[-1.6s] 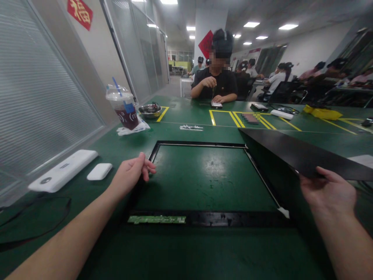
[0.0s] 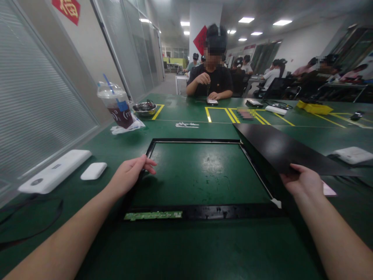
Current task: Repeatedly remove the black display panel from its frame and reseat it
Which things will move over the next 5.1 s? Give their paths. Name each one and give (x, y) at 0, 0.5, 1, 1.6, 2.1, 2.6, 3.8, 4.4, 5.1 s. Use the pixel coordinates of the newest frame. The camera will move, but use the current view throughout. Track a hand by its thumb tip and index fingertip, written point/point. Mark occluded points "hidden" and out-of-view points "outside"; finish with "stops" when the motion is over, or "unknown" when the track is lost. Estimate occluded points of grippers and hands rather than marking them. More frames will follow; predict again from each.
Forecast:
black display panel: (286, 151) (284, 149) (261, 145) (179, 168) (181, 166) (189, 168) (197, 169) stops
left hand: (152, 154)/(156, 166) (151, 155)/(156, 166) (139, 148)/(147, 152) (116, 155)/(111, 138) (131, 152)/(132, 141) (141, 155)/(144, 148) (146, 159)/(151, 153) stops
right hand: (288, 167)/(295, 163) (293, 160)/(297, 157) (295, 162)/(300, 157) (257, 167)/(251, 161) (262, 162)/(258, 159) (265, 159)/(260, 160) unknown

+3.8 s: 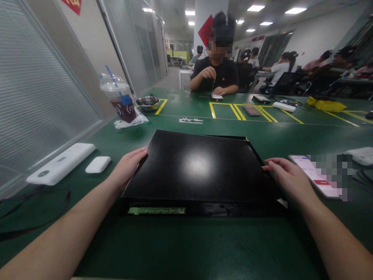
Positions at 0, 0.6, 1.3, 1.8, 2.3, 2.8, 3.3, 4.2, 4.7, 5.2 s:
left hand: (149, 154)/(155, 149) (153, 153)/(156, 149) (152, 154)/(156, 147) (151, 155)/(155, 148) (150, 155)/(154, 149) (150, 156)/(154, 148) (152, 158)/(150, 151) (153, 160)/(153, 156) stops

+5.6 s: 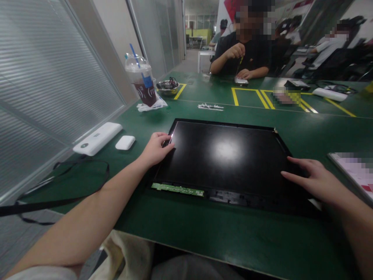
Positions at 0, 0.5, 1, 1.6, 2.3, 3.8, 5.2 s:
left hand: (174, 145)/(173, 141) (174, 145)/(173, 138) (180, 152)/(176, 137) (180, 152)/(176, 138) (173, 144)/(170, 135) (176, 138)/(174, 133) (178, 141)/(175, 135)
right hand: (283, 172)/(287, 160) (284, 171)/(287, 161) (283, 170)/(286, 160) (282, 171)/(287, 161) (285, 167)/(287, 161) (287, 166)/(286, 161) (290, 162)/(290, 158)

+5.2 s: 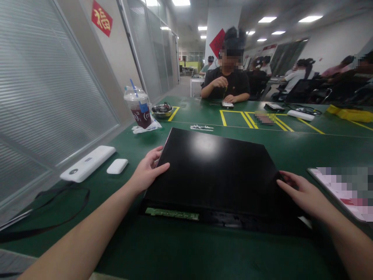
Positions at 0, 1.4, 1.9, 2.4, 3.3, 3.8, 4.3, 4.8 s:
black display panel: (216, 171) (287, 146) (300, 153) (312, 161) (313, 161) (307, 157) (241, 165) (205, 162)
left hand: (171, 164)/(168, 158) (167, 160)/(165, 155) (171, 163)/(169, 159) (171, 164)/(169, 160) (171, 165)/(170, 161) (172, 165)/(169, 160) (157, 149)/(169, 152) (155, 153)/(160, 144)
right hand: (276, 179)/(277, 174) (328, 173)/(329, 169) unknown

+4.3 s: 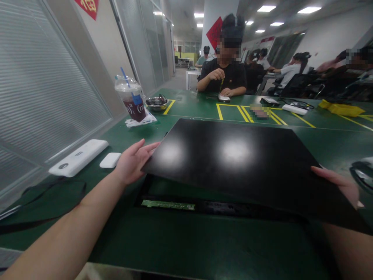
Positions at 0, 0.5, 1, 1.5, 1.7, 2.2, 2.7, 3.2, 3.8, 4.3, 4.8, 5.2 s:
black display panel: (236, 158) (201, 155) (199, 156) (201, 157) (204, 159) (208, 161) (209, 162) (210, 163) (210, 163) stops
left hand: (152, 141)/(165, 145) (149, 145)/(154, 136) (150, 147)/(154, 137) (155, 149)/(157, 140) (159, 151)/(160, 142) (162, 155)/(164, 146) (164, 158)/(167, 148) (165, 160)/(167, 151) (165, 159)/(167, 151) (165, 158)/(164, 145) stops
right hand: (307, 176)/(311, 170) (285, 165)/(274, 158) (280, 164)/(278, 156) (279, 165)/(277, 157) (280, 164)/(278, 157) (280, 164)/(281, 157) (280, 163)/(278, 158) (272, 167)/(272, 159) (270, 167)/(271, 161) (273, 174)/(267, 168) (268, 174)/(265, 169) (268, 174)/(265, 169)

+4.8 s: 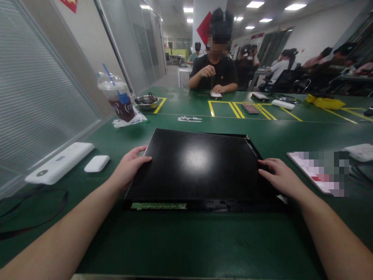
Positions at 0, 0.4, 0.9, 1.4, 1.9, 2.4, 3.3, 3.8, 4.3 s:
left hand: (154, 160)/(152, 147) (156, 159)/(154, 146) (157, 160)/(155, 146) (157, 158)/(155, 148) (157, 161)/(153, 153) (161, 165)/(153, 154) stops

